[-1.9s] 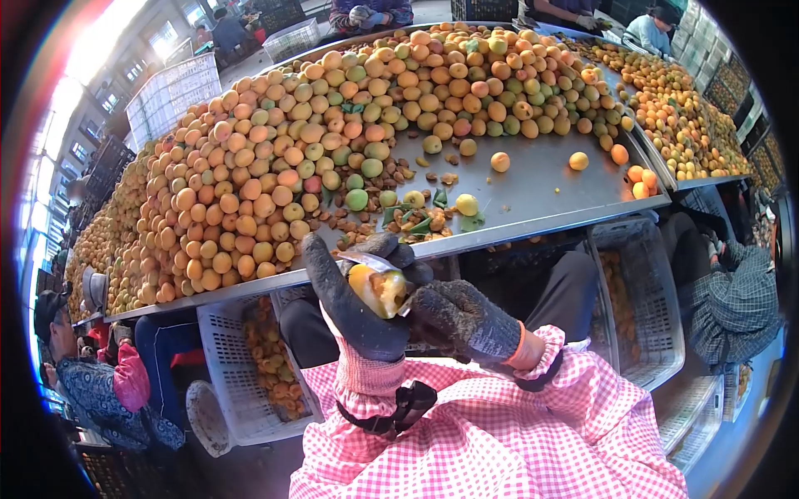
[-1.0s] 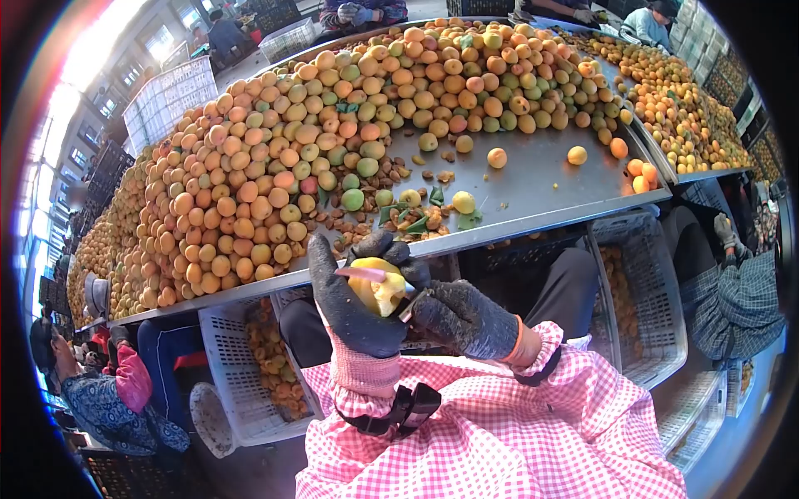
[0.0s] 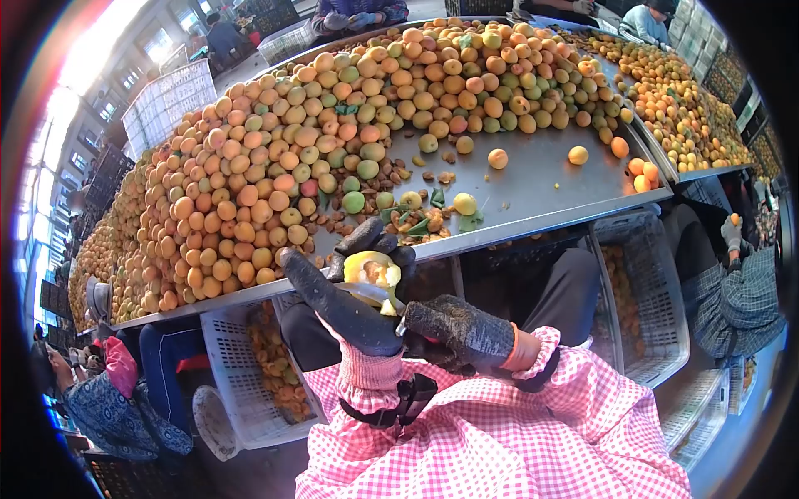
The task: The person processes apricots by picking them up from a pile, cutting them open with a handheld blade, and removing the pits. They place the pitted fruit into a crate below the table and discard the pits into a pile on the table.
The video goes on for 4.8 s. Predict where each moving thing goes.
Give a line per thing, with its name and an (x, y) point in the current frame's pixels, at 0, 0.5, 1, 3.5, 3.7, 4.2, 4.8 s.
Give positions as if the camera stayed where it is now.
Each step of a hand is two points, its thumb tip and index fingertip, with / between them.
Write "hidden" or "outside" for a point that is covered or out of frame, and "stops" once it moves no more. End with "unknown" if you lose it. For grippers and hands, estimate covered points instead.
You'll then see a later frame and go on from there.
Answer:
red-handled curved knife: (395, 307) (472, 279) (417, 277) (381, 171) (392, 181) (413, 155) (410, 156)
yellow blemished apricot: (372, 278) (383, 297) (395, 301) (351, 222) (351, 219) (366, 208) (359, 203)
left hand: (300, 258)/(352, 227) (389, 282)/(369, 247) (411, 285)/(390, 255) (348, 210)/(342, 186) (351, 205)/(340, 183) (375, 195)/(369, 179) (369, 197)/(354, 169)
right hand: (412, 346)/(403, 338) (451, 317)/(461, 282) (406, 305)/(419, 286) (369, 170)/(372, 177) (358, 201)/(359, 192) (392, 166)/(388, 171) (380, 166)/(370, 174)

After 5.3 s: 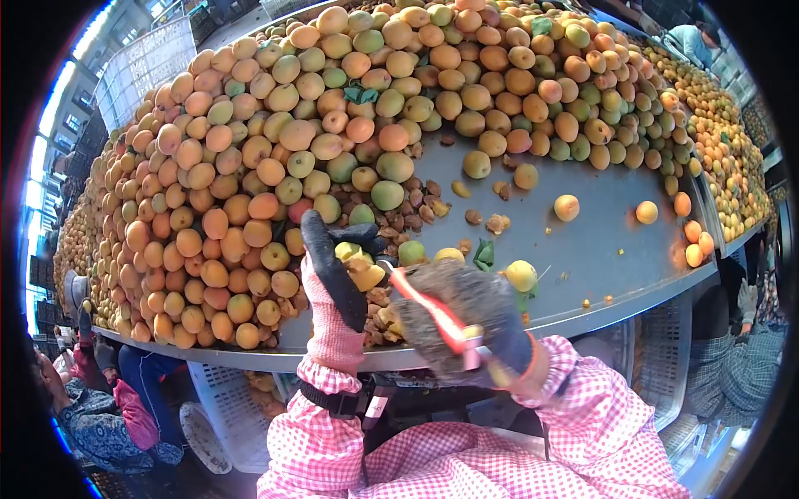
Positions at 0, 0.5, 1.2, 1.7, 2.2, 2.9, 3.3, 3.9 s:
red-handled curved knife: (459, 337) (450, 333) (692, 217) (678, 198) (521, 444) outside outside (575, 479)
orange apricot: (567, 208) (567, 208) (567, 208) (579, 213) (465, 436) outside outside outside
left hand: (311, 217)/(360, 229) (324, 221)/(368, 231) (283, 324)/(243, 283) (589, 224)/(582, 189) (450, 425)/(463, 396) outside outside outside
right hand: (420, 338)/(404, 306) (437, 306)/(427, 280) (693, 200)/(674, 213) (670, 204)/(662, 202) (515, 477)/(523, 452) outside outside outside

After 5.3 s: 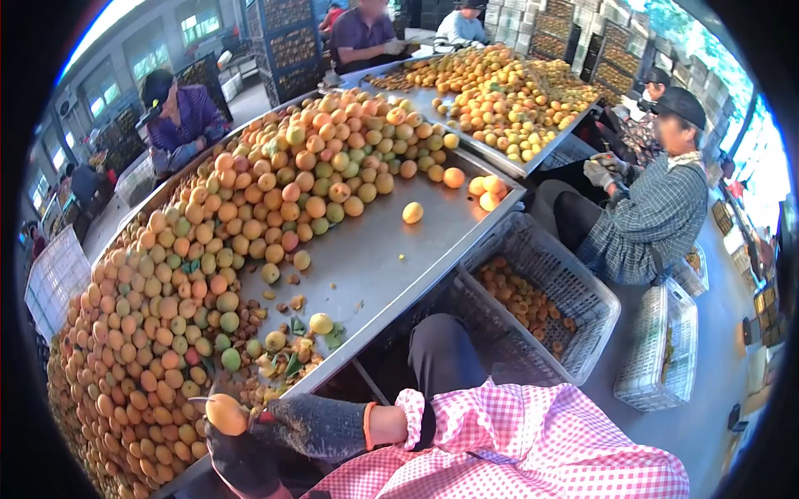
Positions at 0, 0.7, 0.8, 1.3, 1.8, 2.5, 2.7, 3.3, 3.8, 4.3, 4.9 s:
red-handled curved knife: (253, 413) (226, 346) (223, 349) (227, 327) (230, 306) (291, 334) (304, 357) (259, 327) (258, 315) (252, 391) (285, 262)
orange apricot: (226, 414) (209, 346) (218, 356) (227, 359) (232, 351) (226, 353) (228, 360) (228, 354) (234, 350) (226, 361) (170, 428)
left hand: (239, 426)/(214, 401) (209, 334)/(217, 330) (212, 351)/(220, 346) (208, 353)/(221, 341) (237, 347)/(215, 332) (232, 359)/(200, 333) (235, 360)/(207, 342) (208, 338)/(226, 343) (248, 351)/(217, 331) (209, 353)/(225, 352) (146, 416)/(164, 410)
right hand: (273, 424)/(271, 428) (238, 356)/(245, 341) (232, 354)/(240, 343) (226, 362)/(230, 336) (224, 333)/(232, 321) (279, 343)/(249, 345) (287, 332)/(272, 341) (240, 354)/(239, 344) (240, 332)/(242, 333) (247, 395)/(231, 374) (268, 258)/(280, 277)

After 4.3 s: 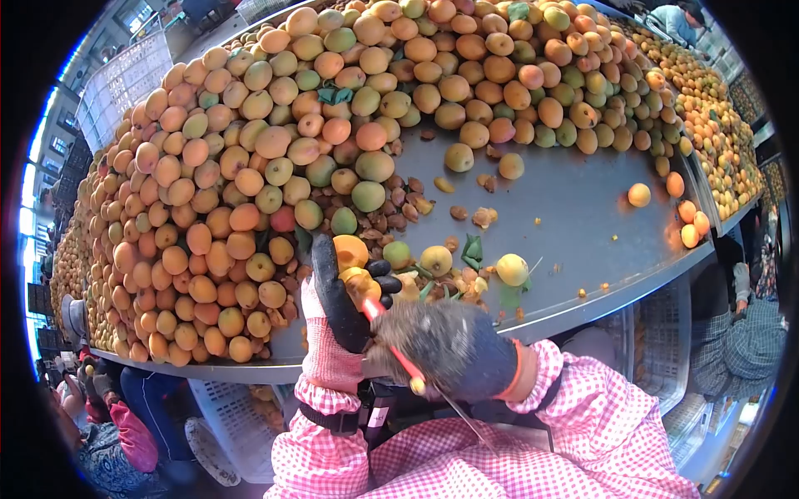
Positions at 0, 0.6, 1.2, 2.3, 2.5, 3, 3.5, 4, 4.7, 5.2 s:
red-handled curved knife: (412, 372) (594, 205) (361, 358) (224, 266) (222, 268) (223, 261) (266, 284) (236, 286) (212, 267) (224, 282)
orange apricot: (353, 271) (215, 369) hidden hidden hidden hidden hidden hidden hidden hidden
handful of yellow-green apricots: hidden hidden hidden hidden (392, 266) (336, 197) (316, 215) (549, 335) (352, 234) (661, 476)
left hand: (331, 252)/(353, 251) (176, 351)/(211, 331) (400, 404)/(411, 382) (239, 263)/(270, 273) (236, 265)/(269, 274) (238, 257)/(269, 268) (259, 262)/(273, 239) (257, 279)/(277, 262) (231, 265)/(257, 255) (342, 272)/(353, 256)
right hand: (393, 369)/(380, 327) (579, 182)/(563, 216) (488, 386)/(493, 351) (415, 235)/(396, 212) (404, 279)/(393, 246) (328, 224)/(349, 205) (331, 236)/(343, 211) (545, 337)/(525, 295) (384, 278)/(372, 244) (635, 493)/(651, 459)

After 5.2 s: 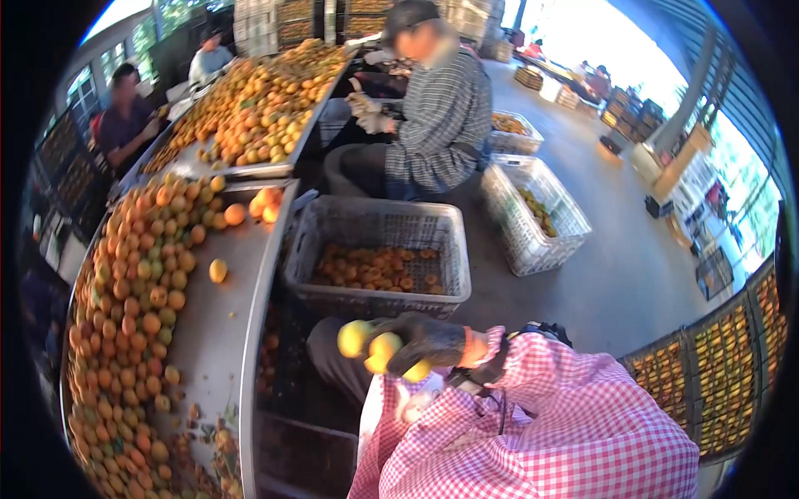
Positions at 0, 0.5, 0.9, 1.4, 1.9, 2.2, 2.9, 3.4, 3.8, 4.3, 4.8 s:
red-handled curved knife: outside outside outside hidden hidden hidden outside outside (177, 491) (177, 497) (158, 478)

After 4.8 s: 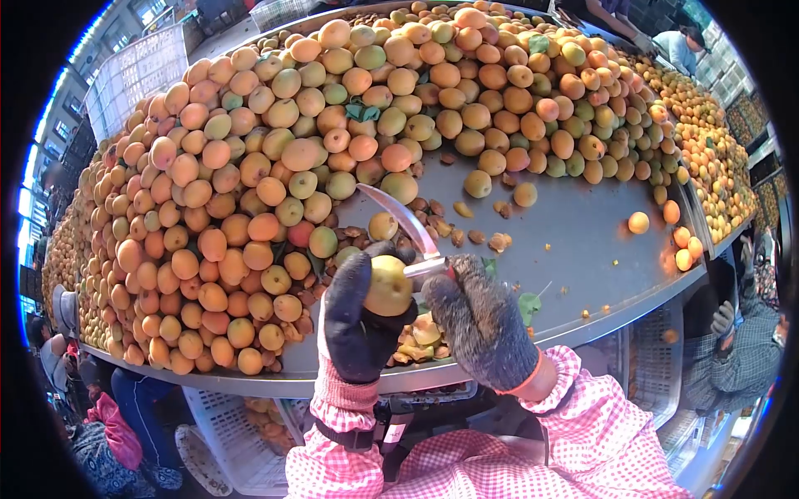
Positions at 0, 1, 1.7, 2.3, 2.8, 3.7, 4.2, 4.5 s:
red-handled curved knife: (433, 259) (382, 310) (392, 320) (410, 307) (410, 316) (409, 301) (386, 297) (394, 299)
pale yellow apricot: (386, 286) (348, 308) (355, 302) (366, 305) (363, 312) (364, 291) (367, 287) (376, 289)
left hand: (410, 299)/(371, 253) (300, 277)/(344, 264) (292, 277)/(315, 245) (325, 310)/(366, 257) (312, 297)/(371, 251) (376, 306)/(352, 265) (383, 288)/(357, 268) (393, 294)/(362, 282)
right hand: (423, 300)/(429, 285) (382, 337)/(394, 315) (402, 353)/(405, 334) (412, 345)/(411, 323) (408, 350)/(403, 332) (412, 332)/(432, 313) (408, 330)/(417, 321) (417, 329)/(415, 319)

